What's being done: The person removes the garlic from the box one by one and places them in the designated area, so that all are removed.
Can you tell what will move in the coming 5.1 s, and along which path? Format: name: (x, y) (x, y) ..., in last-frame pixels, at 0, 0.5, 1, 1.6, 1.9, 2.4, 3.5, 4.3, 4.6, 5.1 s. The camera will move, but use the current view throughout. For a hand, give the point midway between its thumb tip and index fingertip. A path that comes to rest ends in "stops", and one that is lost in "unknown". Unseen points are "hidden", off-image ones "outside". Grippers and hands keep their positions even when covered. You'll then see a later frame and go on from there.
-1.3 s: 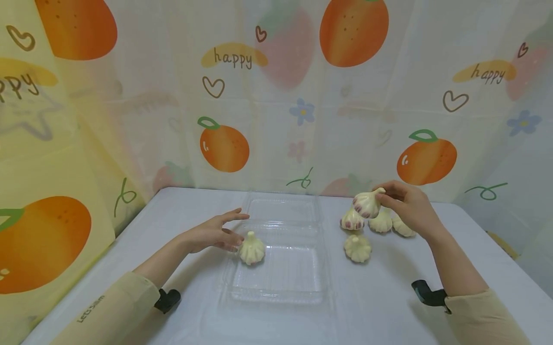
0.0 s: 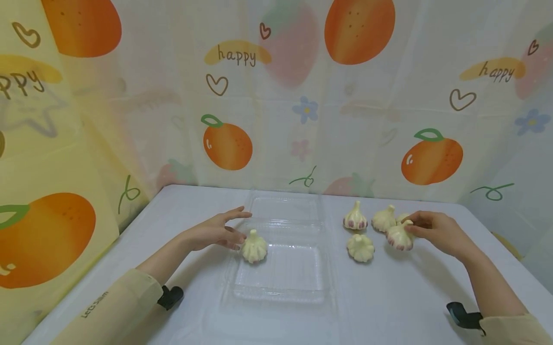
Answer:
right hand: (396, 226) (394, 234) (393, 237) (383, 220) (365, 214) (333, 219) (276, 198) (244, 222) (246, 230) (249, 238)

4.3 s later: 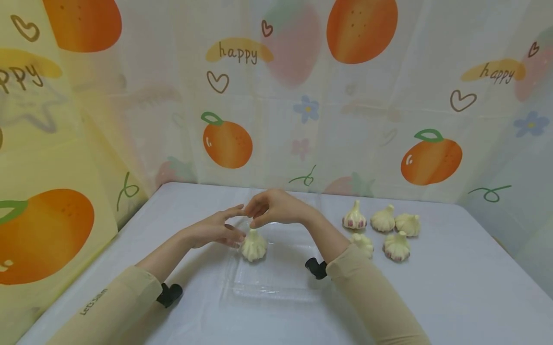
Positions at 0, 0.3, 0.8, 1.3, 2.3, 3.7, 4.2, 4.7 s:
white garlic bulb: (253, 247) (253, 247) (253, 247) (254, 247) (261, 235) (320, 214) (360, 211) (398, 215)
right hand: (244, 221) (246, 228) (249, 237) (250, 237) (259, 223) (319, 201) (362, 200) (400, 205)

